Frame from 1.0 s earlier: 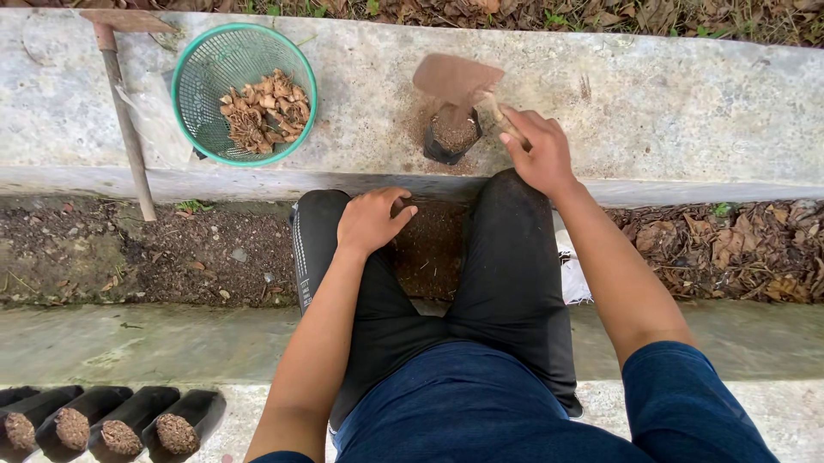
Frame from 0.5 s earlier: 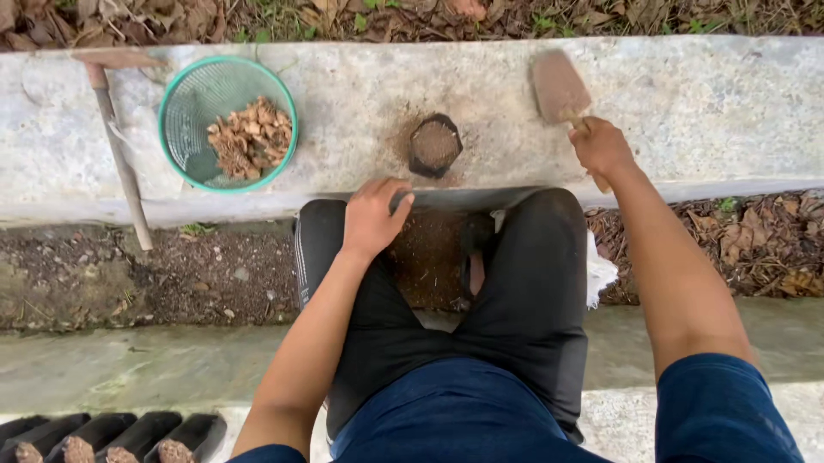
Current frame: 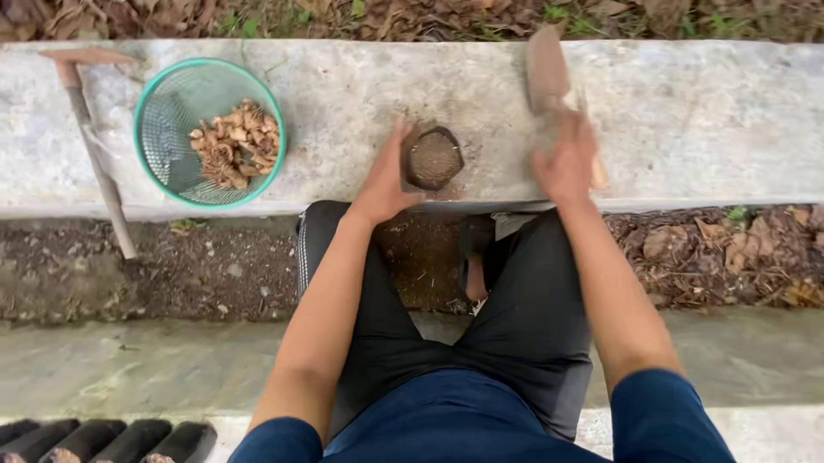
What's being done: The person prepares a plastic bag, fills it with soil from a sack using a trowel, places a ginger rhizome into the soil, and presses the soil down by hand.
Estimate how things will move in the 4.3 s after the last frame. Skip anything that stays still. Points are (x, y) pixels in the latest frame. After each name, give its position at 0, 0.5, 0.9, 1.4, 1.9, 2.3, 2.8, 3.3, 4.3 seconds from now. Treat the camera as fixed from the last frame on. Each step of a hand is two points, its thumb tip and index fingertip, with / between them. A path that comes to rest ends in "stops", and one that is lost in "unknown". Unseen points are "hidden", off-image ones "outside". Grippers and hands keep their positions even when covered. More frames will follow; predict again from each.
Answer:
left hand: (421, 198)/(398, 121) (408, 195)/(394, 130) (372, 159)/(390, 139) (375, 167)/(391, 132) (354, 153)/(371, 122) (355, 152)/(377, 121) (364, 146)/(403, 122) (366, 143)/(406, 119) (379, 159)/(391, 124)
right hand: (531, 155)/(547, 120) (461, 187)/(476, 129) (490, 164)/(468, 137) (487, 168)/(459, 139) (426, 144)/(433, 129) (447, 98)/(445, 99) (417, 180)/(421, 158) (405, 188)/(416, 152) (492, 162)/(476, 130)

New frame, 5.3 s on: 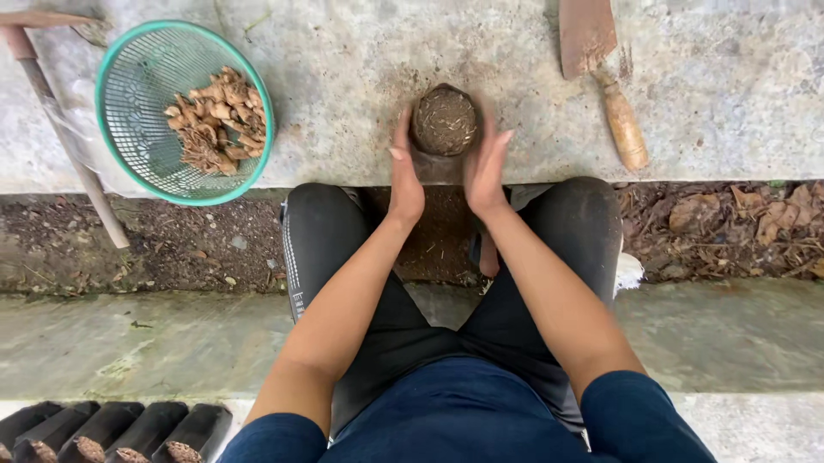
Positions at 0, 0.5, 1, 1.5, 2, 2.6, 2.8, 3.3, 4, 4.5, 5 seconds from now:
black plastic bag of soil: (445, 123) (445, 123) (441, 110) (444, 119) (444, 119) (444, 119) (440, 127) (441, 131) (442, 126) (346, 204) (232, 441)
left hand: (390, 141)/(404, 100) (390, 133)/(406, 92) (413, 125)/(404, 145) (396, 101)/(403, 125) (364, 122)/(393, 101) (381, 86)/(433, 67) (373, 118)/(415, 93) (379, 141)/(400, 95) (417, 134)/(403, 150) (310, 228)/(308, 244) (235, 457)/(251, 462)
right hand: (511, 136)/(486, 89) (505, 138)/(482, 97) (469, 106)/(478, 133) (516, 117)/(492, 122) (538, 138)/(514, 105) (492, 171)/(479, 131) (494, 147)/(485, 104) (494, 149)/(481, 106) (468, 120)/(483, 128) (386, 170)/(423, 181) (233, 420)/(244, 407)

